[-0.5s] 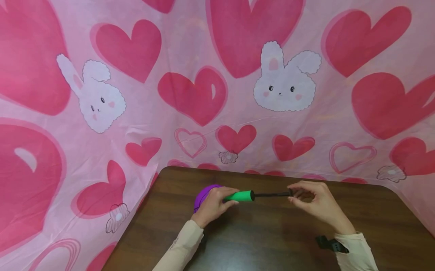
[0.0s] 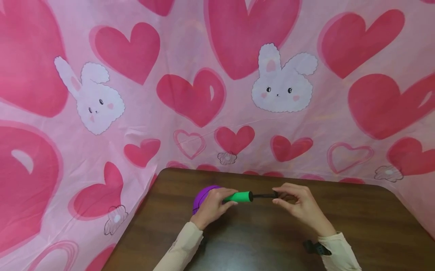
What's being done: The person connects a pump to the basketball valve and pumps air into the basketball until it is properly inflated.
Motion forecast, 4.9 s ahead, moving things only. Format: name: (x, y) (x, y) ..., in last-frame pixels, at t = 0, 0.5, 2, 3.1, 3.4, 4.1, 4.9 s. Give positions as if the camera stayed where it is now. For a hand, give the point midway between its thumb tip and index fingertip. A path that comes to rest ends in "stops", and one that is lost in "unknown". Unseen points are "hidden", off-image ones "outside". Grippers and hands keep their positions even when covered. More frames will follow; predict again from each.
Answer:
left hand: (239, 200) (243, 204) (238, 200) (239, 201) (243, 203) (246, 205) (246, 206)
right hand: (274, 198) (262, 204) (282, 196) (277, 198) (267, 202) (261, 204) (260, 207)

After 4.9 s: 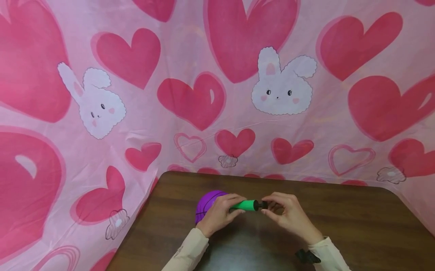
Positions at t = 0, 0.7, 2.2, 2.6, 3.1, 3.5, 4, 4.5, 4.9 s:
left hand: (247, 208) (242, 205) (246, 208) (246, 206) (247, 207) (244, 204) stops
right hand: (261, 210) (280, 200) (261, 207) (261, 208) (262, 209) (273, 203) (286, 199) (280, 199) (266, 203)

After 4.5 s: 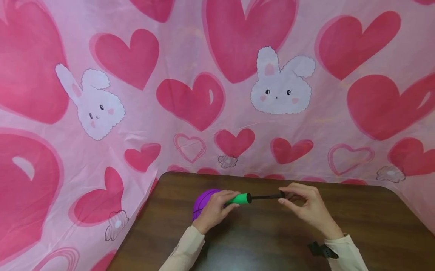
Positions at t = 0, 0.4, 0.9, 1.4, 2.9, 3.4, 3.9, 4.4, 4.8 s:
right hand: (280, 199) (266, 204) (259, 206) (257, 207) (280, 195) (273, 199) (259, 206) stops

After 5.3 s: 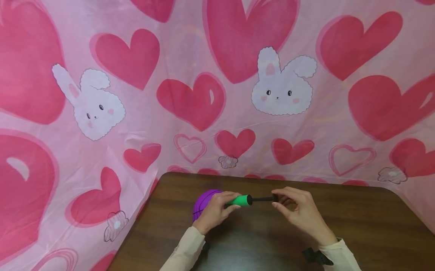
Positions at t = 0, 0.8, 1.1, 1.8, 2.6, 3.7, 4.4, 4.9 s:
right hand: (272, 201) (282, 196) (278, 198) (258, 206) (257, 206) (282, 197) (277, 198) (257, 201)

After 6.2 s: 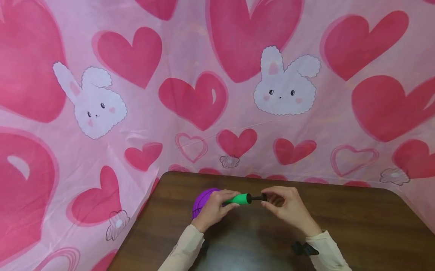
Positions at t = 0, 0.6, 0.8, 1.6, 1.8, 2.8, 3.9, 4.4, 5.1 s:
right hand: (262, 202) (280, 194) (281, 194) (256, 201) (256, 202) (264, 201) (276, 194) (256, 200) (255, 202)

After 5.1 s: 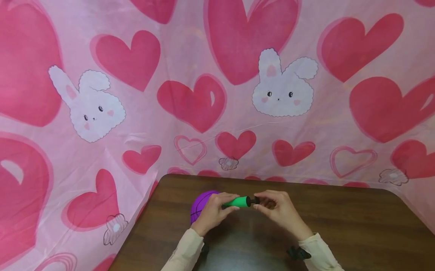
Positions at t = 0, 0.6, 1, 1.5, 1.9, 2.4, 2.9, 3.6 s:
right hand: (254, 204) (265, 201) (277, 196) (277, 196) (263, 200) (252, 204) (253, 203) (265, 199)

